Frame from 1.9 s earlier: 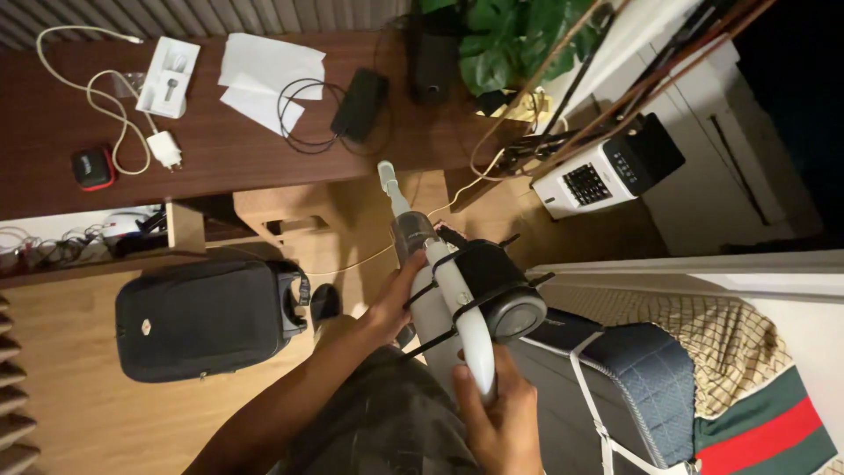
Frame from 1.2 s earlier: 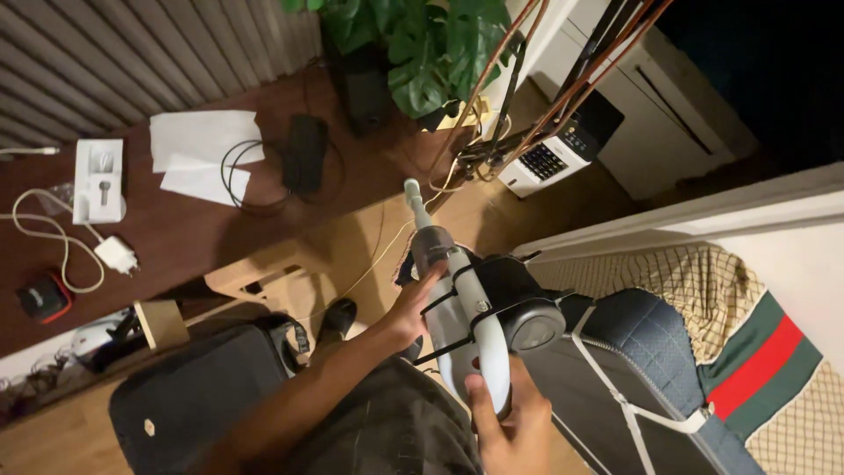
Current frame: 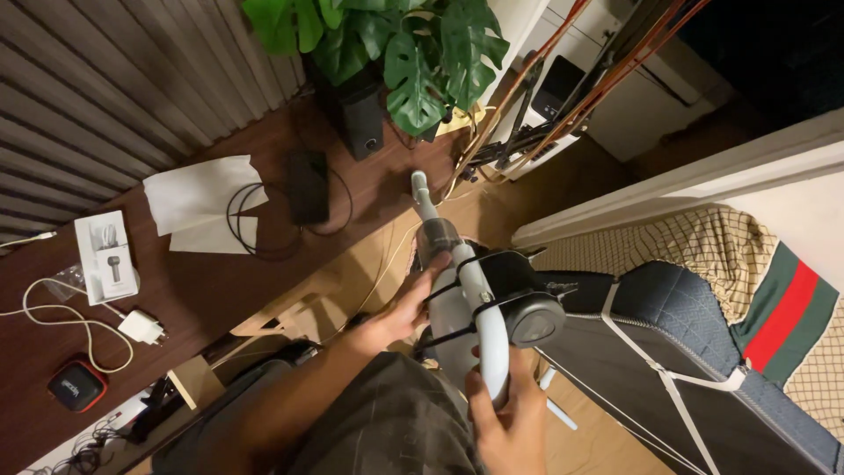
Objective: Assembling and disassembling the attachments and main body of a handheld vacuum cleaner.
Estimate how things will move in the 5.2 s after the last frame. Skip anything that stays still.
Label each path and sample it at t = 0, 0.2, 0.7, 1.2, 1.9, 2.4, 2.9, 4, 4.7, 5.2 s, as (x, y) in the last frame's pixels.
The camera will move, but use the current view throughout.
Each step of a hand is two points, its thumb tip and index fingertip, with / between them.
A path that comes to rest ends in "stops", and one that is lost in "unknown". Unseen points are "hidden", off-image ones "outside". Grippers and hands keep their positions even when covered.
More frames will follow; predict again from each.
pale blue handheld vacuum with strapped-on black speaker: (470, 293) (481, 286) (479, 294) (491, 291) (491, 295) (490, 304) (487, 308) (460, 322) (459, 337) (447, 343)
left hand: (445, 257)/(464, 272) (456, 250)/(475, 263) (444, 263)/(464, 264) (456, 265)/(471, 264) (453, 269)/(464, 268) (449, 284)/(458, 263) (447, 279)/(462, 283) (411, 300)/(429, 293) (412, 320)/(430, 311) (397, 333)/(423, 321)
right hand: (472, 375)/(479, 351) (486, 363)/(490, 345) (489, 377)/(492, 356) (504, 374)/(508, 354) (508, 376)/(509, 357) (515, 387)/(516, 365) (525, 394)/(521, 370) (507, 404)/(500, 382) (521, 426)/(506, 398) (515, 428)/(502, 402)

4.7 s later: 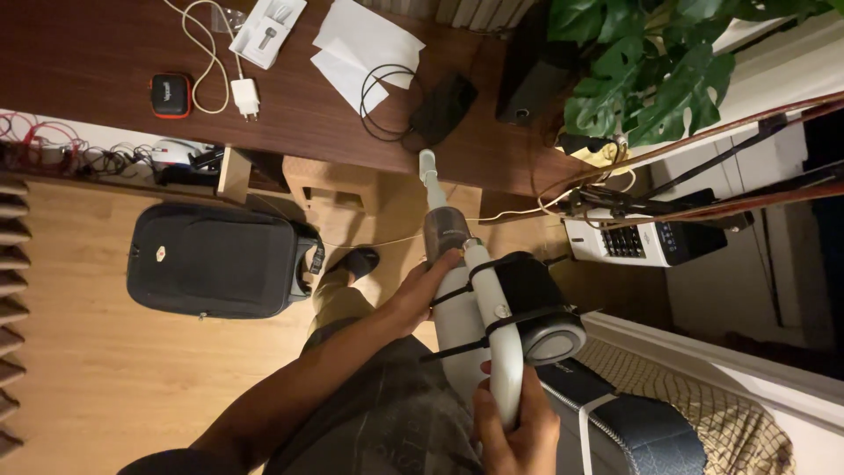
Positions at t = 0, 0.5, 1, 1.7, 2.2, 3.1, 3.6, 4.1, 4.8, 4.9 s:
pale blue handheld vacuum with strapped-on black speaker: (483, 293) (468, 290) (436, 266) (375, 232) (361, 225) (327, 211) (301, 204) (274, 190) (243, 174) (239, 171)
small black and red zip case: (170, 95) (170, 95) (170, 95) (170, 95) (170, 95) (170, 95) (170, 95) (170, 95) (170, 95) (143, 81)
left hand: (453, 252)/(464, 265) (433, 252)/(451, 267) (404, 235)/(434, 246) (343, 205)/(375, 209) (328, 202)/(360, 208) (291, 193)/(325, 198) (263, 188)/(306, 194) (236, 179)/(277, 183) (205, 166)/(254, 173) (202, 164)/(249, 172)
right hand: (485, 393)/(490, 364) (477, 392)/(480, 366) (446, 381)/(449, 332) (389, 334)/(409, 295) (386, 325)/(399, 286) (359, 306)/(371, 267) (335, 296)/(345, 256) (315, 280)/(318, 239) (279, 257)/(282, 214) (276, 255)/(277, 214)

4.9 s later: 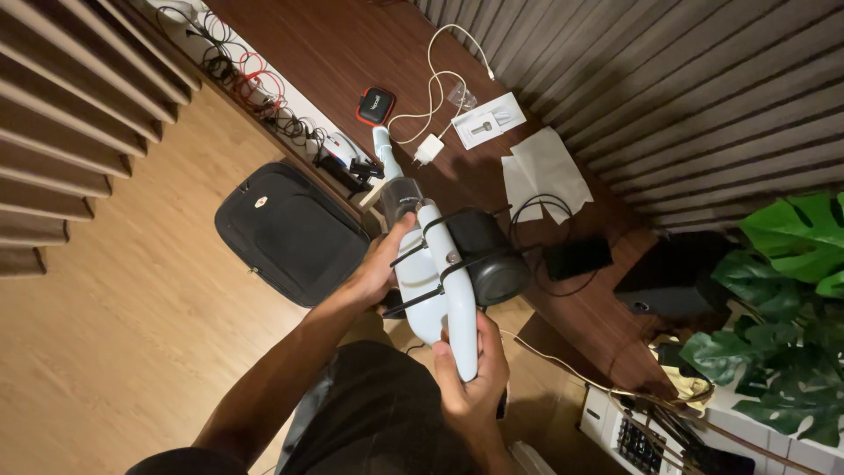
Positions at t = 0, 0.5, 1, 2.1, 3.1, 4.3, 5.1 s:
pale blue handheld vacuum with strapped-on black speaker: (438, 248) (428, 229) (435, 244) (503, 346) (539, 436) (16, 379) outside
small black and red zip case: (376, 106) (369, 93) (357, 86) (366, 82) stops
left hand: (406, 217)/(425, 236) (397, 202)/(415, 223) (406, 212)/(425, 230) (474, 302)/(487, 313) (529, 398)/(521, 378) outside/(19, 325) (21, 147)/(57, 147)
right hand: (442, 346)/(459, 312) (431, 322)/(451, 290) (439, 339)/(461, 306) (507, 459)/(527, 429) outside outside outside

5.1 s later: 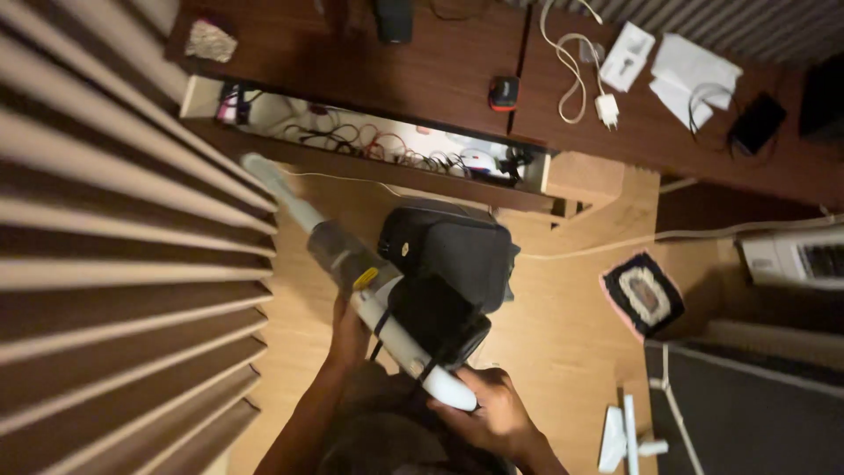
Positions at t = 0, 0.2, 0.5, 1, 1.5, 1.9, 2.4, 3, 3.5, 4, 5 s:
pale blue handheld vacuum with strapped-on black speaker: (389, 306) (401, 284) (400, 253) (427, 247) (477, 200) (487, 163) (486, 165) (493, 134) (500, 138) (496, 140) (464, 155)
left hand: (359, 296)/(364, 284) (373, 265)/(391, 257) (388, 221)/(407, 232) (427, 225)/(433, 248) (475, 185)/(475, 215) (487, 154)/(485, 185) (485, 162)/(483, 189) (493, 132)/(495, 156) (493, 146)/(491, 170) (498, 143)/(497, 169) (463, 150)/(466, 182)
right hand: (434, 406)/(449, 392) (408, 386)/(420, 367) (343, 331)/(361, 327) (357, 266)/(360, 268) (424, 197)/(423, 200) (444, 145)/(440, 151) (439, 144)/(431, 153) (448, 113)/(445, 124) (450, 92)/(453, 109) (446, 109)/(448, 123) (407, 132)/(410, 150)

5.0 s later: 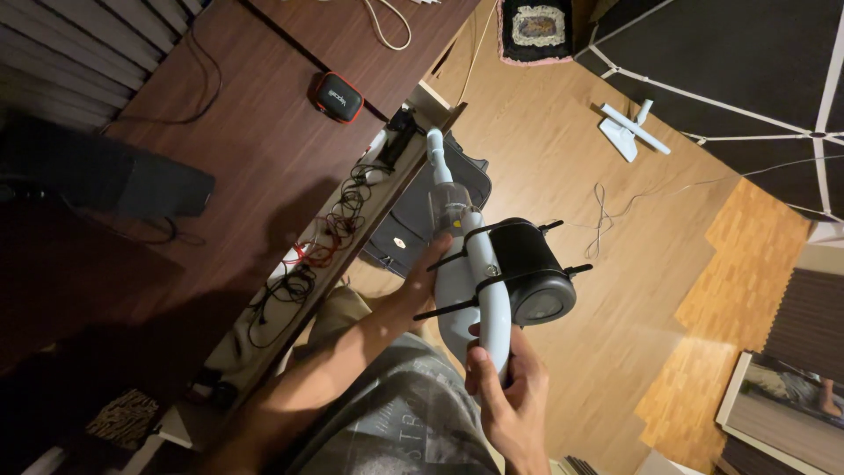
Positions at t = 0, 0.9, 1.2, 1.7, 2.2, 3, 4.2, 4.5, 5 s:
pale blue handheld vacuum with strapped-on black speaker: (477, 257) (484, 284) (484, 296) (472, 277) (415, 201) (381, 188) (398, 180) (402, 174) (401, 182)
left hand: (446, 235)/(477, 246) (448, 265)/(480, 272) (447, 278)/(476, 284) (428, 263)/(455, 265) (376, 192)/(397, 193) (374, 182)/(384, 201) (386, 163)/(397, 186) (391, 161)/(402, 183) (390, 170)/(401, 193)
right hand: (476, 347)/(475, 335) (497, 384)/(494, 367) (504, 399)/(499, 383) (478, 378)/(473, 356) (383, 261)/(388, 244) (328, 233)/(339, 227) (351, 227)/(359, 222) (360, 213)/(367, 210) (356, 224)/(362, 223)

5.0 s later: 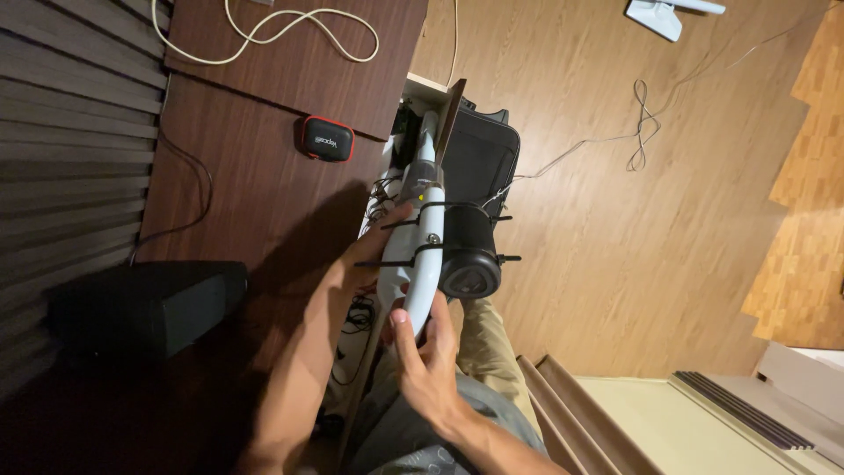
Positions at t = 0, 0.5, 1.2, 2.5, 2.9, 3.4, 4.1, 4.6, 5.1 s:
pale blue handheld vacuum with strapped-on black speaker: (426, 228) (422, 247) (425, 264) (415, 306) (432, 304) (441, 328) (445, 323) (449, 306) (452, 284)
left hand: (410, 208)/(430, 228) (404, 225)/(424, 241) (406, 241)/(428, 257) (391, 281)/(409, 285) (409, 312)/(420, 306) (440, 310)/(442, 295) (428, 321)/(428, 303) (425, 292)/(450, 293) (423, 267)/(445, 259)
right hand: (396, 310)/(401, 300) (392, 336)/(397, 315) (403, 354)/(404, 329) (412, 427)/(414, 391) (454, 405)/(456, 385) (474, 405)/(471, 389) (480, 391)/(480, 382) (487, 385)/(482, 369) (480, 368)/(478, 358)

